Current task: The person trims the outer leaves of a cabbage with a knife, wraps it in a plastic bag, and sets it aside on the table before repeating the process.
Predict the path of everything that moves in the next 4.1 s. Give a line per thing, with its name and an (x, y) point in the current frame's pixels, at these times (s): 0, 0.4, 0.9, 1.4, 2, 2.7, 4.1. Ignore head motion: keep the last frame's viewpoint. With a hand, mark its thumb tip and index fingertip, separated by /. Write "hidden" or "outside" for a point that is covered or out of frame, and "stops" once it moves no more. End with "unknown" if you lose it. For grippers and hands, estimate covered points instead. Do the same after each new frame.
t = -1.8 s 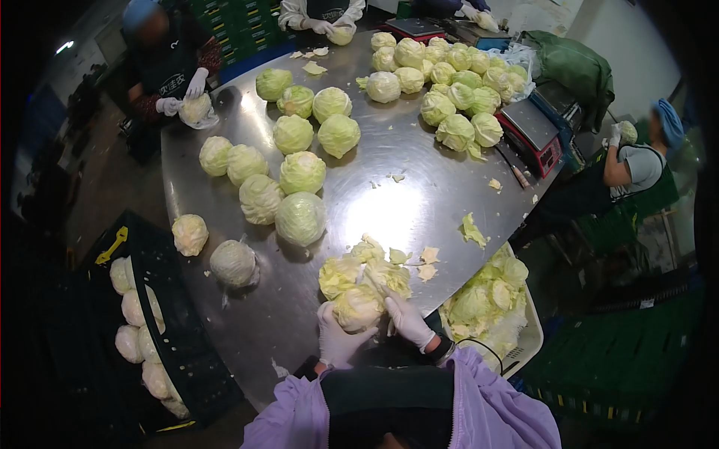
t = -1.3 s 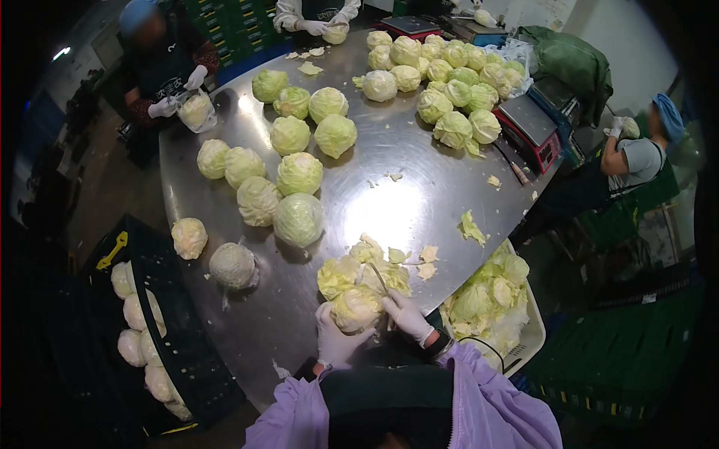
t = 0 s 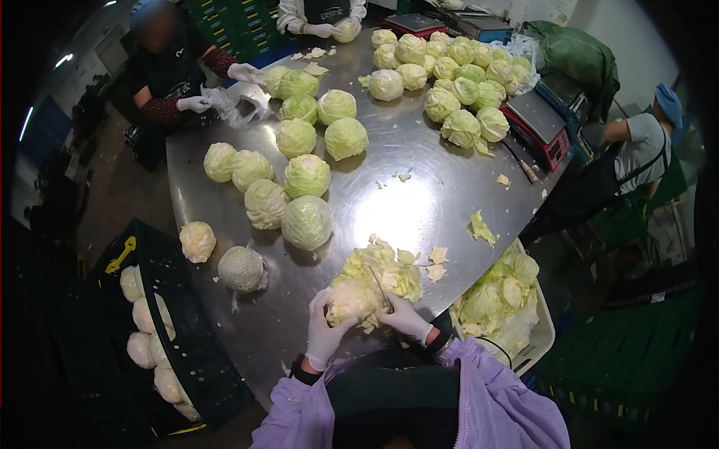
trimming knife: (383, 294) (384, 295) (381, 283) (473, 296) (406, 325) (452, 316) (382, 142)
pale yellow-green cabbage: (352, 303) (345, 300) (342, 290) (344, 306) (383, 308) (423, 289) (489, 128)
pile of loose cabbage leaves: (386, 271) (386, 271) (386, 271) (422, 298) hidden hidden hidden
left hand: (355, 322)/(328, 293) (351, 310)/(322, 289) (349, 305)/(315, 284) (314, 299)/(345, 288) (375, 299)/(391, 291) (403, 280)/(413, 275) (362, 251)/(359, 239)
right hand: (376, 315)/(376, 294) (378, 317)/(373, 297) (363, 309)/(375, 288) (455, 314)/(456, 300) (418, 327)/(418, 300) (464, 292)/(440, 291) (366, 141)/(369, 139)

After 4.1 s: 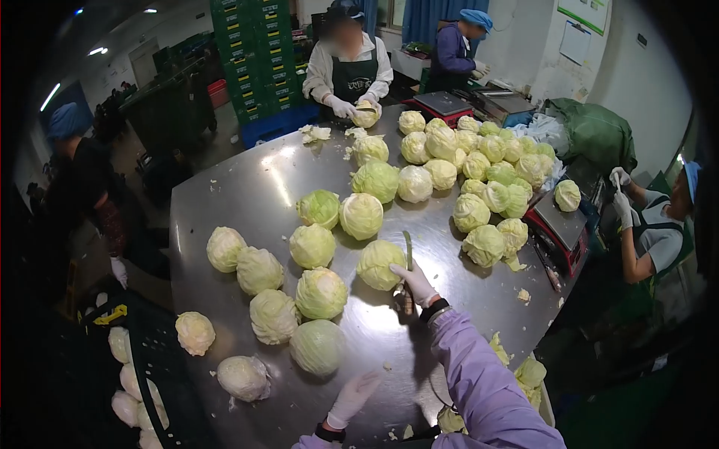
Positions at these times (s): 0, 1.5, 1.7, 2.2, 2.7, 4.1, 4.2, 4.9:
trimming knife: (409, 267) (436, 438) (442, 438) (433, 410) (436, 447) (420, 429) (405, 444) (414, 414)
light green cabbage: (382, 265) (399, 432) (401, 437) (388, 431) (403, 439) (373, 440) (377, 440) (367, 440)
left hand: (377, 384)/(373, 368) (381, 440)/(369, 412) outside/(394, 421) outside/(373, 423) outside/(398, 422) outside/(351, 425) outside/(351, 424) outside/(347, 425)
right hand: (393, 267)/(393, 259) (424, 446)/(422, 429) (428, 441)/(422, 430) (420, 419)/(417, 408) outside/(430, 448) (418, 443)/(421, 431) outside/(416, 435) (408, 422)/(411, 416)

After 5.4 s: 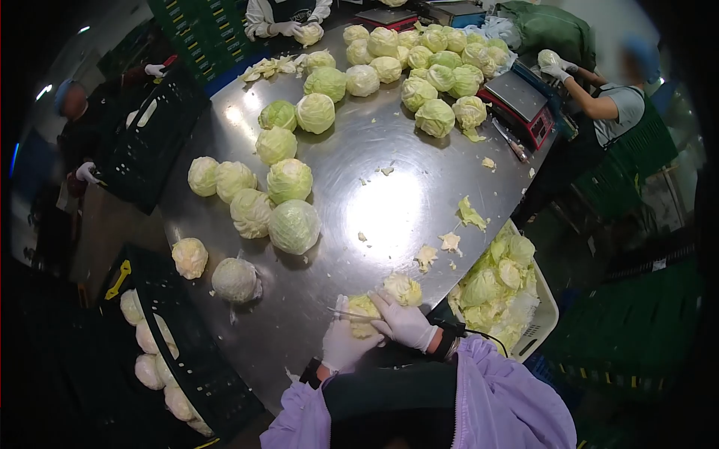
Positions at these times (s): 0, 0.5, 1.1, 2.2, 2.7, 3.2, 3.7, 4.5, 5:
trimming knife: (365, 317) (372, 276) (376, 298) (388, 311) (363, 300) (371, 273) (354, 315) (391, 305) (414, 298)
light green cabbage: (362, 315) (357, 330) (362, 326) (374, 328) (339, 329) (347, 319) (340, 317) (350, 313) (394, 312)
left hand: (380, 338)/(342, 299) (354, 360)/(345, 312) (364, 352)/(346, 305) (375, 349)/(370, 311) (343, 359)/(326, 315) (356, 336)/(333, 296) (353, 328)/(324, 298) (356, 323)/(328, 294) (414, 324)/(392, 287)
right hand: (373, 323)/(374, 295) (375, 300)/(382, 274) (365, 316)/(372, 289) (391, 327)/(395, 314) (358, 316)/(362, 292) (365, 294)/(366, 287) (359, 327)/(362, 302) (363, 315)/(362, 293) (412, 308)/(409, 289)

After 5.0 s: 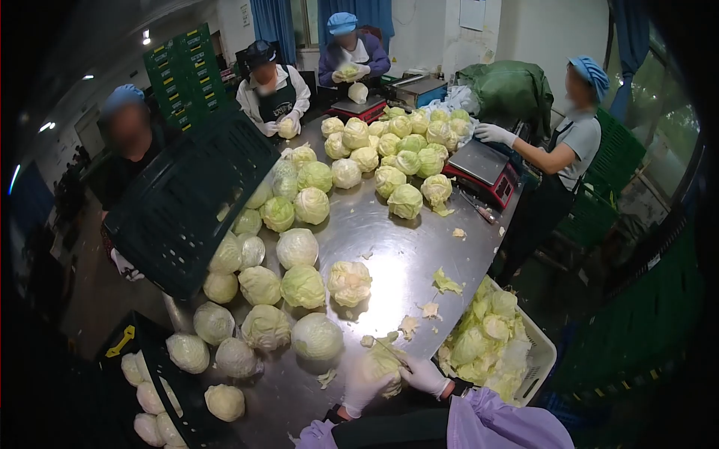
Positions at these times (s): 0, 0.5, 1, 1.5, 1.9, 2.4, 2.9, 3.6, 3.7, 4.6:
trimming knife: (399, 359) (429, 332) (393, 366) (434, 335) (402, 360) (377, 373) (388, 360) (377, 375) (375, 378) (380, 356)
light green cabbage: (380, 370) (366, 376) (365, 376) (342, 374) (372, 378) (362, 376) (366, 376) (367, 379) (367, 377) (359, 377)
left hand: (398, 378)/(376, 351) (365, 390)/(348, 360) (371, 386)/(344, 360) (338, 380)/(354, 369) (371, 390)/(344, 356) (379, 383)/(341, 364) (370, 382)/(342, 359) (376, 391)/(344, 366) (380, 391)/(349, 364) (357, 397)/(341, 364)
right hand: (398, 368)/(393, 353) (424, 348)/(426, 337) (387, 374)/(392, 365) (433, 351)/(435, 337) (397, 368)/(387, 370) (384, 382)/(386, 360) (388, 364)/(385, 352) (404, 366)/(409, 341) (383, 383)/(385, 354) (372, 374)/(372, 362)

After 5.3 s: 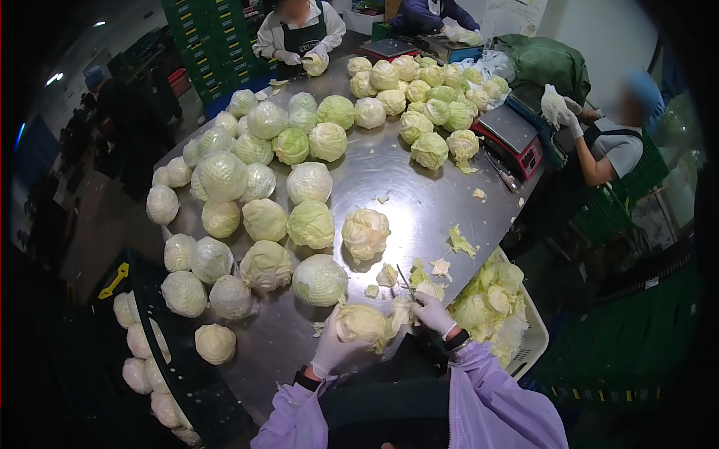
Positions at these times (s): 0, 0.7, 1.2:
light green cabbage: (363, 327) (383, 336) (385, 330)
left hand: (369, 344)/(346, 306) (386, 358)/(375, 315) (384, 357)/(380, 308)
right hand: (409, 305)/(409, 298) (378, 321)/(386, 309) (396, 305)/(399, 300)

